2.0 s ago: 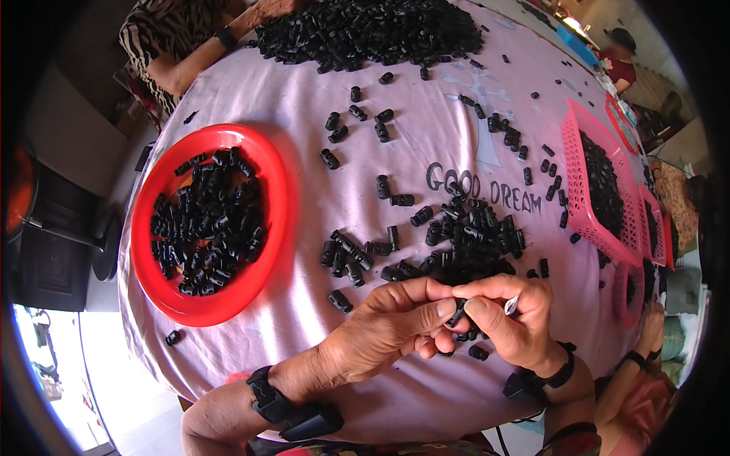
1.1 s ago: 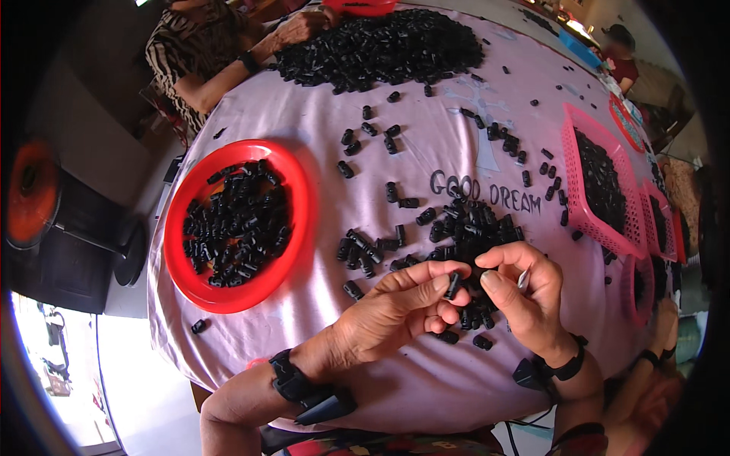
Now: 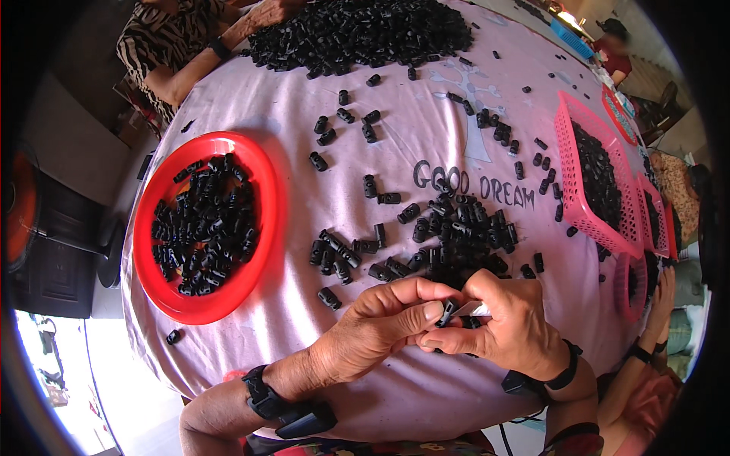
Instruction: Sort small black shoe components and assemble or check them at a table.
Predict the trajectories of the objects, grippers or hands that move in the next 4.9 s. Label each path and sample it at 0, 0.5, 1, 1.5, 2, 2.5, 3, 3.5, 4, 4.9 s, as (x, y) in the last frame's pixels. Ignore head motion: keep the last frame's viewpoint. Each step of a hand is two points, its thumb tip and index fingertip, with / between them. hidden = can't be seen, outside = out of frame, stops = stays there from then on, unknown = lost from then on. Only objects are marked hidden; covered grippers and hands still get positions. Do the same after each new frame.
small blade with white handle: (471, 309) (469, 309) (469, 310) (493, 323) (497, 315) (443, 345) (457, 318) (486, 264) (462, 296) (487, 292)
black plastic cord lock: (446, 312) (445, 312) (445, 312) (448, 311) (444, 324) (353, 246) hidden hidden hidden hidden
black plastic cord lock: (470, 350) (470, 350) (470, 350) (470, 350) (470, 350) (427, 338) hidden hidden hidden hidden
left hand: (432, 309)/(455, 294) (432, 309)/(453, 294) (433, 309)/(454, 294) (434, 309)/(453, 297) (435, 313)/(453, 303) (330, 252)/(338, 228) (253, 277)/(244, 246) (465, 350)/(479, 335) (383, 362)/(383, 353) (419, 291)/(425, 284)
right hand: (431, 342)/(465, 301) (429, 341)/(467, 300) (428, 341)/(468, 303) (450, 319)/(452, 298) (454, 310)/(451, 303) (431, 351)/(424, 324) (455, 323)/(460, 304) (479, 269)/(489, 261) (458, 300)/(462, 284) (454, 306)/(459, 284)

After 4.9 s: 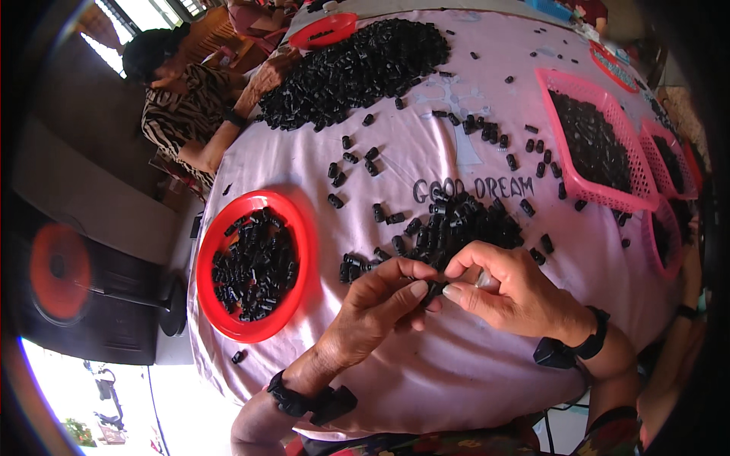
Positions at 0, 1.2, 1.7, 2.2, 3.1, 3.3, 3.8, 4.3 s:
small blade with white handle: (484, 279) (480, 301) (472, 299) stops
black plastic cord lock: (435, 290) (441, 297) (445, 303) stops
left hand: (422, 288)/(431, 282) (432, 297)/(450, 290) (432, 301)/(449, 292) (435, 303)/(450, 292) stops
right hand: (454, 296)/(458, 277) (449, 320)/(446, 281) (440, 331)/(471, 300) (441, 332)/(475, 297) (439, 330)/(481, 299) (441, 332)/(477, 298) (440, 332)/(485, 302) (440, 332)/(487, 302)

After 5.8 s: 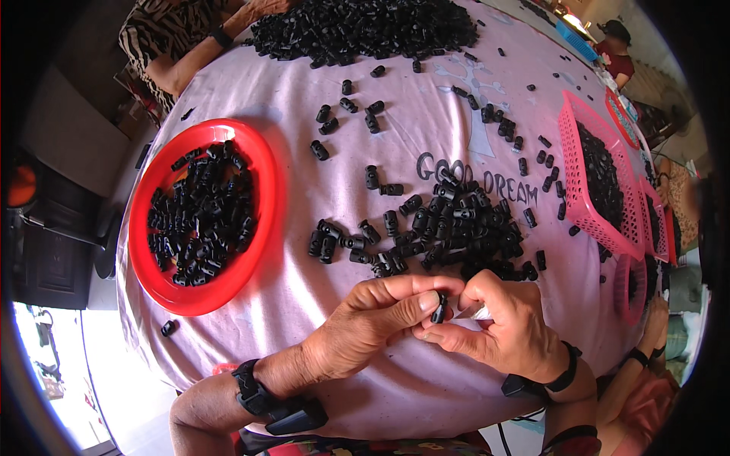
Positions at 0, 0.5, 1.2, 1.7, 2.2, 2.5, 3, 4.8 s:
small blade with white handle: (474, 312) (471, 306) (470, 306) (469, 307) (471, 307) (471, 307) (469, 309) (489, 320)
left hand: (431, 295)/(454, 283) (433, 304)/(456, 281) (435, 304)/(456, 286) (435, 305)/(456, 288) (436, 305)/(455, 289) (440, 307)/(457, 291) (435, 308)/(453, 289) (431, 296)/(448, 287)
right hand: (432, 337)/(464, 305) (427, 335)/(473, 301) (430, 332)/(468, 298) (431, 331)/(472, 301) (431, 333)/(474, 303) (429, 333)/(475, 303) (428, 334)/(478, 306) (452, 325)/(452, 288)

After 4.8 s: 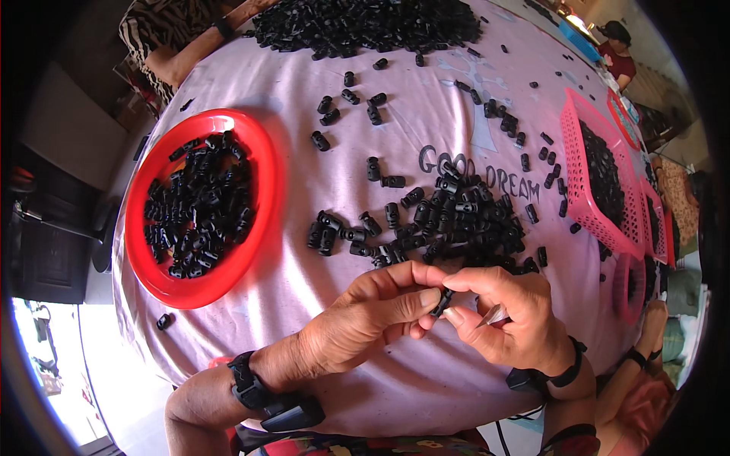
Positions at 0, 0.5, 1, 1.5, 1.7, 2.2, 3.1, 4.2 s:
small blade with white handle: (492, 316) (500, 312) (489, 336) (482, 359) (476, 359) (484, 309) (472, 303) (470, 304)
right hand: (453, 320)/(454, 282) (457, 310)/(468, 292) (448, 315)/(456, 289) (445, 318)/(454, 304) (451, 319)/(456, 302) (431, 338)/(478, 306) (424, 338)/(485, 307) (423, 337)/(486, 307)

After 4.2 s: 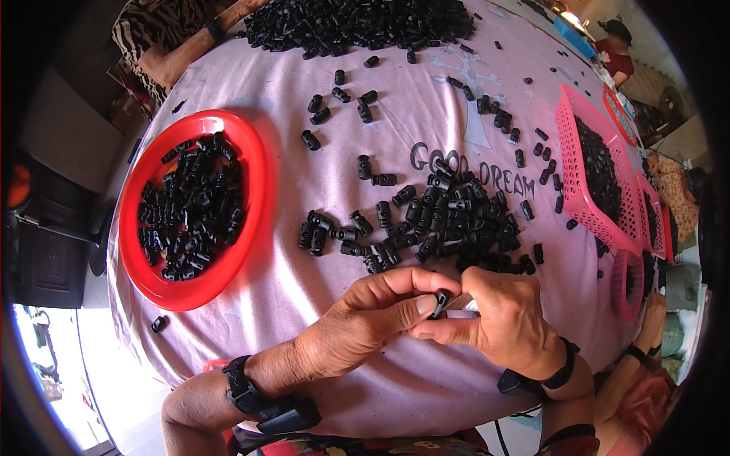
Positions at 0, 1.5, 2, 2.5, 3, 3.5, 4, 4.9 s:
small blade with white handle: (464, 303) (492, 304) (500, 302) (502, 303) (470, 303) (468, 303) (468, 302) (493, 307)
left hand: (435, 302)/(457, 286) (434, 312)/(447, 293) (431, 321)/(453, 291) (426, 309)/(448, 287) (430, 309)/(451, 287) stops
right hand: (417, 337)/(481, 306) (452, 298)/(440, 283) (456, 301)/(445, 281) (455, 303)/(454, 282) (425, 336)/(469, 300) (422, 335)/(478, 300) (421, 334)/(479, 301) (446, 318)/(459, 284)

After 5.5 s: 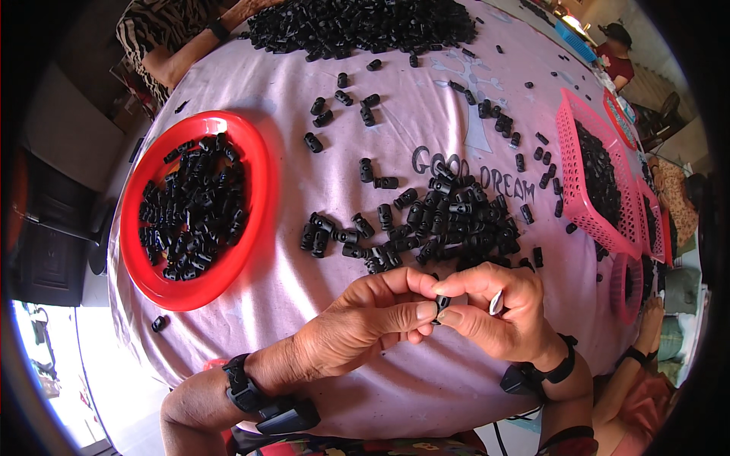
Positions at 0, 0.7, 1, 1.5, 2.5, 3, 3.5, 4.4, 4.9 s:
small blade with white handle: (496, 302) (507, 273) (499, 284) (508, 273) (501, 299) (493, 302) (495, 304) (502, 299) (497, 306)
black plastic cord lock: (440, 308) (450, 297) (442, 303) (418, 268) hidden hidden hidden hidden hidden
black plastic cord lock: hidden hidden hidden hidden (452, 304) (435, 295) (437, 294) (441, 299) (442, 307)
left hand: (431, 304)/(441, 295) (422, 282)/(437, 282) (427, 294)/(440, 284) (396, 273)/(411, 243) (435, 321)/(437, 292) (416, 289)/(427, 279) (419, 298)/(427, 283) (421, 300)/(435, 286) (427, 310)/(444, 292)
right hand: (448, 311)/(446, 291) (465, 286)/(457, 279) (458, 293)/(449, 283) (472, 274)/(474, 267) (467, 322)/(461, 296) (448, 318)/(459, 290) (455, 313)/(455, 282) (459, 308)/(450, 279) (456, 310)/(443, 282)

